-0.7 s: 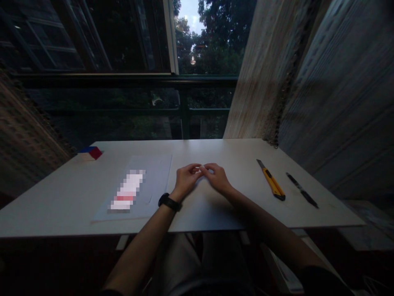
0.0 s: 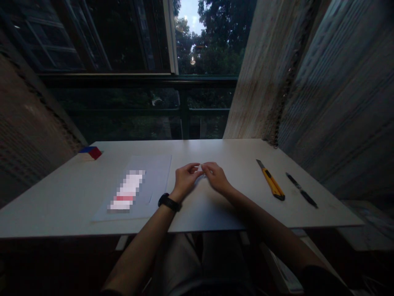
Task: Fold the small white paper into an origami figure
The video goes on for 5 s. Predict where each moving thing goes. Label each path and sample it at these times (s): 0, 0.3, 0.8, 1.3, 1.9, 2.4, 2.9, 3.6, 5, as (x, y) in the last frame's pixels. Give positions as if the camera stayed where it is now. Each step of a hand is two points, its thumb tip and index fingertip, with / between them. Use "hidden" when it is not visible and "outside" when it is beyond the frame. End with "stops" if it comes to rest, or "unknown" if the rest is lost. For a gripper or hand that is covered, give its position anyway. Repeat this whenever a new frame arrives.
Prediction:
right hand: (203, 167)/(199, 170) (203, 167)/(200, 171) (202, 168)/(199, 171) (202, 168)/(199, 172) (203, 168)/(200, 173) (202, 170)/(199, 173) (203, 171)/(203, 178) (204, 173)/(202, 177) (203, 168)/(205, 174)

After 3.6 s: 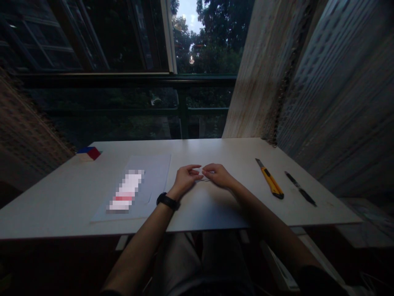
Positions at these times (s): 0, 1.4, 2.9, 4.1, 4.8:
left hand: (203, 177)/(201, 167) (204, 175)/(199, 167) (201, 171)/(200, 171) (204, 173)/(202, 174) (199, 172)/(196, 158)
right hand: (203, 172)/(201, 176) (203, 168)/(204, 173) (197, 174)/(194, 164) (201, 174)/(198, 159) (202, 171)/(201, 167)

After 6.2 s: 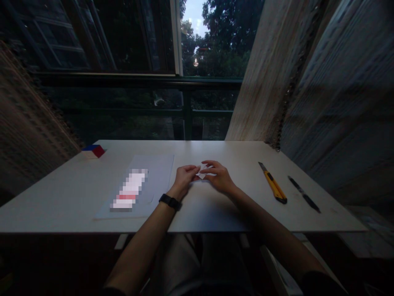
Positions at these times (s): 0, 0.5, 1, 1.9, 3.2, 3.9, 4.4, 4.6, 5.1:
left hand: (203, 168)/(200, 170) (203, 170)/(201, 169) (205, 170)/(204, 169) (203, 168)/(203, 167) (206, 174)/(205, 173) (207, 175)/(208, 173) (205, 173)/(205, 175) (206, 174)/(206, 176) (201, 166)/(202, 181)
right hand: (204, 175)/(200, 172) (203, 173)/(203, 171) (205, 172)/(207, 170) (206, 170)/(209, 165) (201, 181)/(199, 169) (202, 180)/(199, 167) (202, 181)/(201, 167) (203, 181)/(201, 167) (205, 175)/(205, 166)

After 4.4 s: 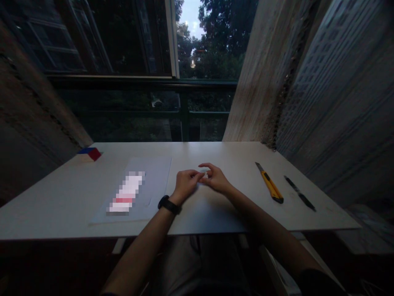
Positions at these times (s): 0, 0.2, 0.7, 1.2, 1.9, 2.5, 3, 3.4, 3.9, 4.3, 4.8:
small white origami paper: (204, 173) (204, 173) (203, 173) (202, 175) (200, 176) (201, 181) (202, 184) (202, 183) (203, 182) (202, 179) (204, 179)
left hand: (203, 174)/(202, 176) (204, 176)/(203, 177) (198, 167)/(200, 182) (205, 176)/(197, 185) (201, 170)/(197, 182) (207, 180)/(208, 190) (209, 184)/(208, 194) (209, 185)/(206, 193) (210, 179)/(209, 194) (208, 180)/(205, 192) (210, 183)/(203, 192)
right hand: (199, 182)/(198, 168) (201, 182)/(199, 169) (203, 177)/(202, 167) (202, 185)/(197, 172) (202, 180)/(197, 168) (205, 189)/(193, 173) (207, 192)/(193, 177) (206, 195)/(193, 174) (208, 191)/(193, 174) stops

